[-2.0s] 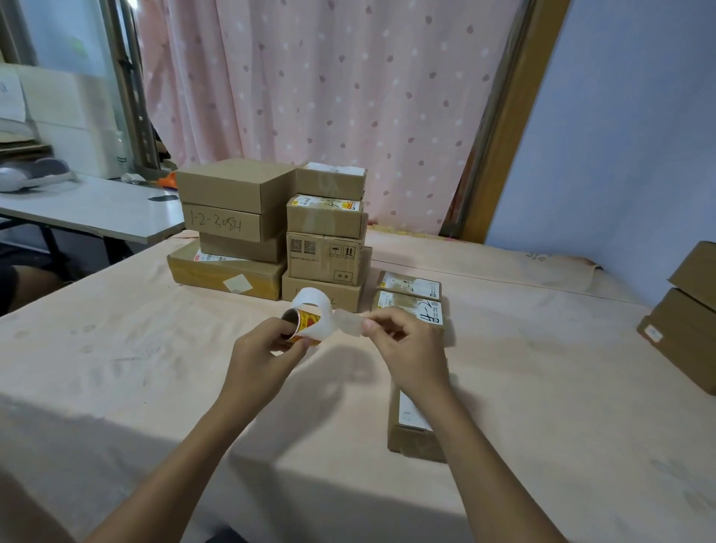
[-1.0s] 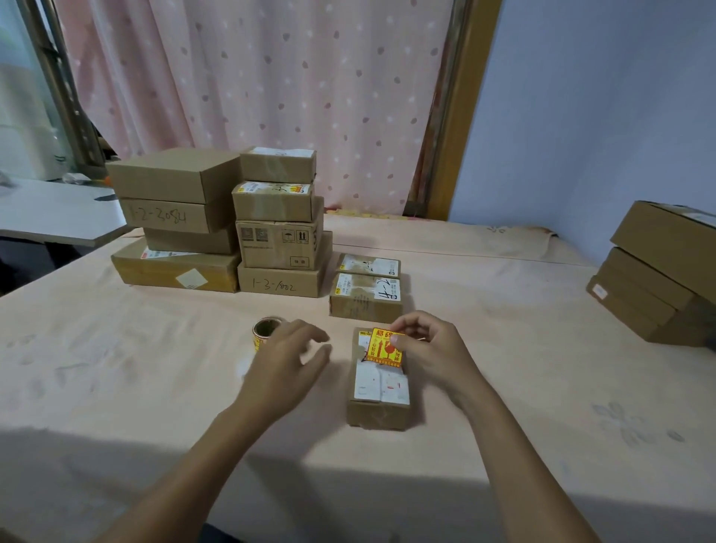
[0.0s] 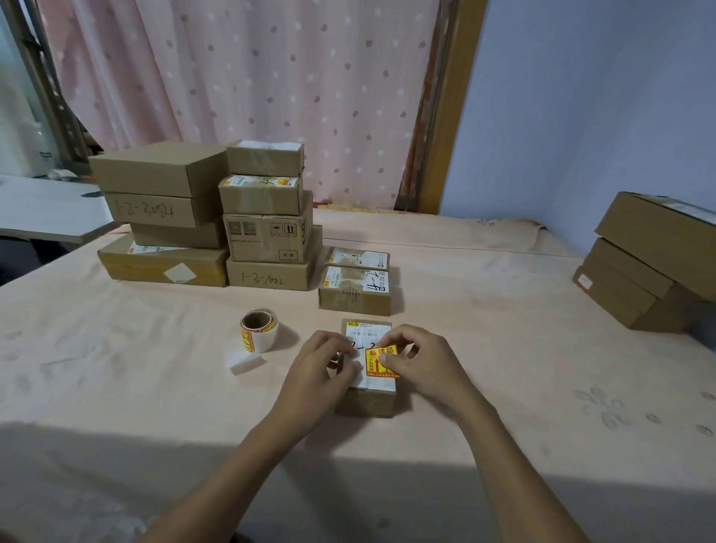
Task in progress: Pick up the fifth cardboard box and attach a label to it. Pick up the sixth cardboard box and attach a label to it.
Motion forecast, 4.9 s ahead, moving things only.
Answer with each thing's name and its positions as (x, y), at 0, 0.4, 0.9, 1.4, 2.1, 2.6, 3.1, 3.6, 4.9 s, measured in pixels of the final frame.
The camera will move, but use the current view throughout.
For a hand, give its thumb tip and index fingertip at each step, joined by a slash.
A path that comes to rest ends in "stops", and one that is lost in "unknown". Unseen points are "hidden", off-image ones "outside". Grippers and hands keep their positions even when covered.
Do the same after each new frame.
small cardboard box marked 2-2: (367, 368) (366, 367) (393, 342) (532, 326) (577, 316) (571, 293) (578, 291) (573, 296) (573, 296)
small cardboard box marked 4-2: (355, 289) (355, 289) (355, 289) (355, 289) (355, 289) (355, 289) (355, 289) (355, 289) (340, 310)
yellow and red fragile sticker: (383, 360) (381, 364) (406, 343) (543, 322) (594, 320) (587, 291) stops
left hand: (354, 358)/(357, 352) (353, 363)/(342, 343) (377, 348)/(375, 325) (535, 357)/(517, 313) (577, 342)/(569, 320) (576, 313)/(568, 301) (585, 311)/(579, 300) (510, 297)/(503, 290) (338, 314)/(338, 300)
right hand: (383, 355)/(381, 347) (383, 354)/(392, 339) (400, 342)/(413, 318) (549, 334)/(557, 326) (586, 344)/(598, 332) (592, 315)/(598, 311) (595, 314)/(595, 308) (514, 297)/(518, 288) (366, 315)/(376, 323)

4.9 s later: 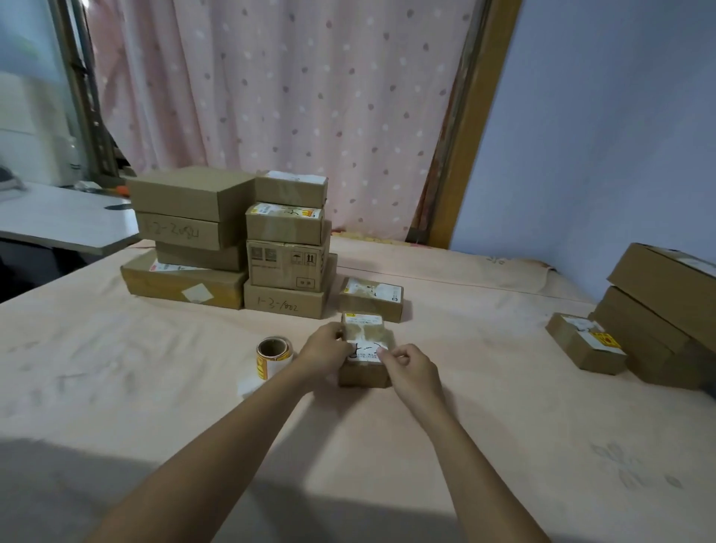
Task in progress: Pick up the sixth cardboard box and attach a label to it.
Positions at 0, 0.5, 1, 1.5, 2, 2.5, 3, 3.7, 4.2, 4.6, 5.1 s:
roll of yellow labels: (274, 357) (275, 360) (273, 346) (269, 318) (286, 316) (298, 325) (295, 324) (290, 321) (295, 320) (288, 323) (268, 318)
small cardboard box marked 4-2: (365, 349) (321, 367) stops
left hand: (352, 347)/(352, 332) (277, 345)/(270, 348) (260, 360)/(256, 360) (255, 337)/(260, 315) (272, 347)/(277, 322) (280, 351)/(286, 334) (284, 352)/(285, 319) (278, 317)/(284, 320) (279, 326)/(281, 313) (274, 328)/(275, 307) (268, 332)/(267, 314)
right hand: (381, 350)/(389, 359) (344, 345)/(345, 344) (290, 348)/(296, 340) (277, 319)/(278, 329) (294, 328)/(294, 324) (308, 301)/(309, 333) (307, 305)/(304, 329) (303, 320)/(301, 324) (306, 316)/(303, 305) (290, 330)/(298, 312) (285, 323)/(290, 320)

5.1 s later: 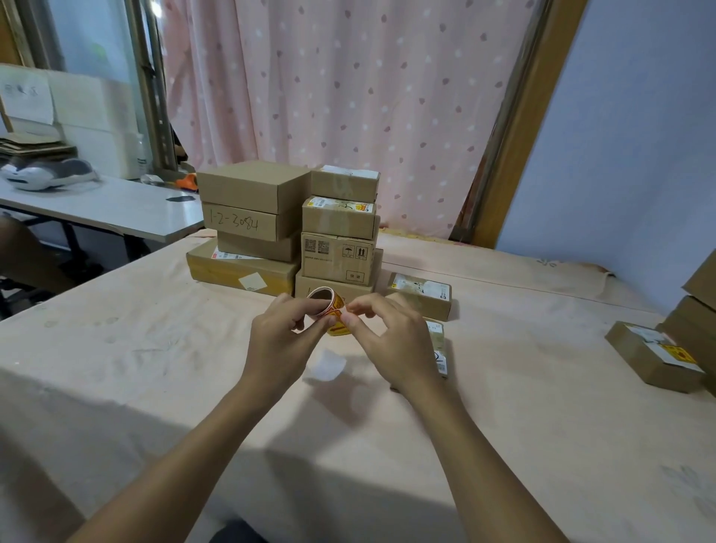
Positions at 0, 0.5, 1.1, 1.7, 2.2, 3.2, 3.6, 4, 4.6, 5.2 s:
roll of yellow labels: (328, 307) (314, 309) (306, 337) (300, 339) stops
small cardboard box marked 4-2: (436, 354) (436, 354) (436, 354) (436, 354) (436, 354) (429, 355) (435, 354) (522, 344) (702, 346) (687, 340)
yellow and red fragile sticker: (339, 313) (380, 306) (396, 316) (403, 328) (431, 345) (434, 354) (441, 351) (525, 346) (710, 349) (706, 337)
left hand: (328, 320)/(328, 303) (296, 338)/(300, 326) (306, 355)/(305, 352) (272, 357)/(286, 351) (399, 349)/(403, 349) (405, 349)/(405, 335) (414, 352)/(409, 339) (512, 371)/(505, 333) (676, 376)/(668, 336) (666, 366)/(675, 335)
right hand: (346, 312)/(350, 310) (399, 306)/(396, 304) (415, 316)/(411, 314) (417, 328)/(419, 325) (448, 344)/(443, 339) (438, 348)/(446, 341) (436, 350)/(446, 344) (523, 352)/(530, 336) (707, 369)/outside (692, 371)/(714, 360)

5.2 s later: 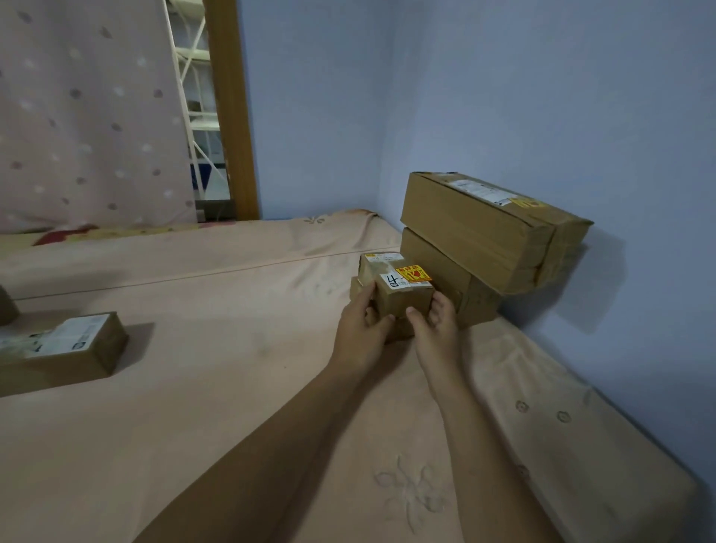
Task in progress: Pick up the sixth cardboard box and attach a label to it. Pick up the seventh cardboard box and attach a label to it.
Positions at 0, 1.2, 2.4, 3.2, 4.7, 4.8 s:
small taped cardboard box with white shipping label: (56, 352) (56, 352) outside outside hidden hidden
left hand: (385, 322)/(383, 284) (186, 366)/(181, 345) outside outside outside outside
right hand: (410, 314)/(427, 294) (266, 357)/(279, 338) (67, 367)/(108, 349) outside outside outside

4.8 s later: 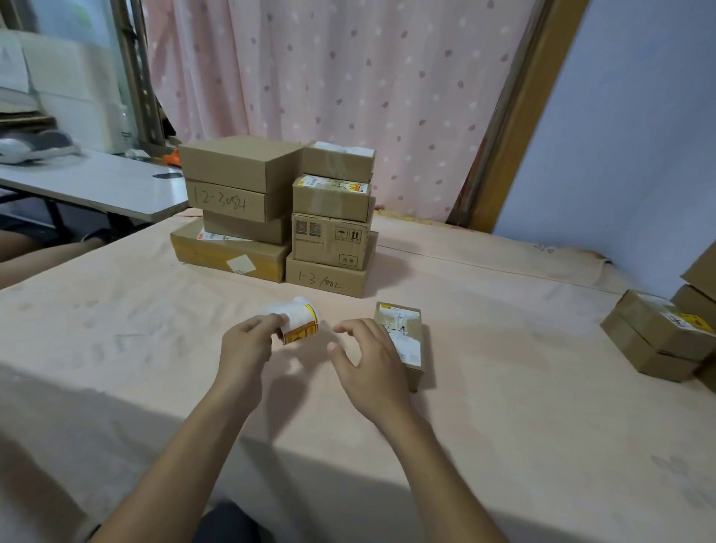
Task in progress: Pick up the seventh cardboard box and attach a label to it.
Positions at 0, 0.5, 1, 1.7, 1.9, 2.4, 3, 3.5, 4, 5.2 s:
roll of yellow labels: (294, 321) (322, 313) (335, 317) (328, 313) (328, 310) (308, 275) (298, 323) (279, 326) (287, 351) (287, 351)
small taped cardboard box with white shipping label: (401, 341) (401, 341) (401, 341) (401, 341) (401, 341) (401, 341) (401, 341) (401, 341) (401, 341) (426, 342)
yellow and red fragile sticker: hidden (323, 322) (342, 317) (343, 317) (346, 314) (382, 293) (404, 311) (412, 332) (410, 326) (418, 342)
left hand: (285, 318)/(287, 333) (301, 298)/(304, 332) (327, 334)/(331, 319) (324, 328)/(315, 313) (325, 328)/(316, 313) (295, 310)/(295, 293) (292, 340)/(287, 337) (270, 356)/(275, 357) (246, 334)/(225, 364) (403, 362)/(392, 351)
right hand: (332, 343)/(332, 331) (324, 322)/(334, 300) (354, 303)/(360, 285) (326, 326)/(343, 314) (340, 321)/(347, 312) (401, 300)/(400, 299) (419, 318)/(419, 317) (414, 334)/(422, 330) (420, 324)/(424, 326) (418, 341)/(421, 336)

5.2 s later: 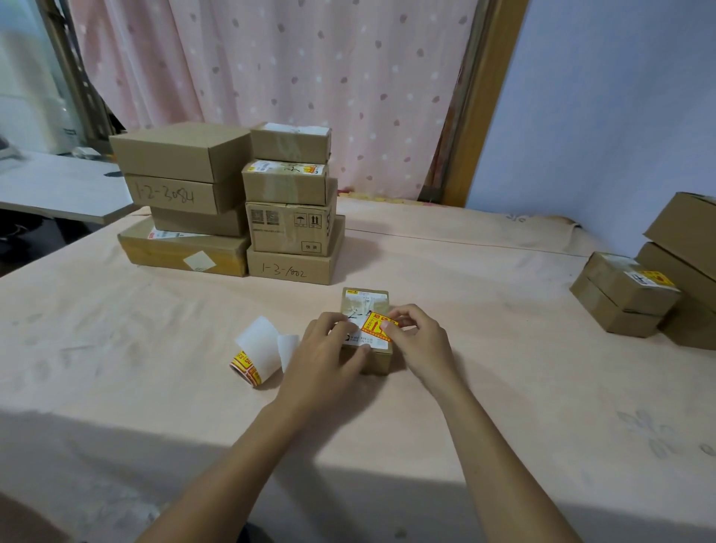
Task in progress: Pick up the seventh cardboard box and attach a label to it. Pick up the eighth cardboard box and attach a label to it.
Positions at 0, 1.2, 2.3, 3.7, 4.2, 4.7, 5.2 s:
small taped cardboard box with white shipping label: (366, 329) (434, 313) (653, 259) (638, 263) (638, 263) (638, 263) hidden
yellow and red fragile sticker: (379, 326) (454, 318) (704, 253) (698, 256) (698, 256) hidden hidden
left hand: (368, 348)/(358, 337) (448, 350)/(423, 308) (664, 274)/(655, 249) (492, 268)/(478, 250) (312, 196)/(309, 191) (281, 146)/(262, 130) (284, 137)/(263, 129)
right hand: (386, 324)/(388, 319) (466, 317)/(460, 317) (689, 276)/(707, 260) (533, 256)/(538, 249) (348, 196)/(360, 185) (318, 155)/(335, 147) (309, 139)/(323, 139)

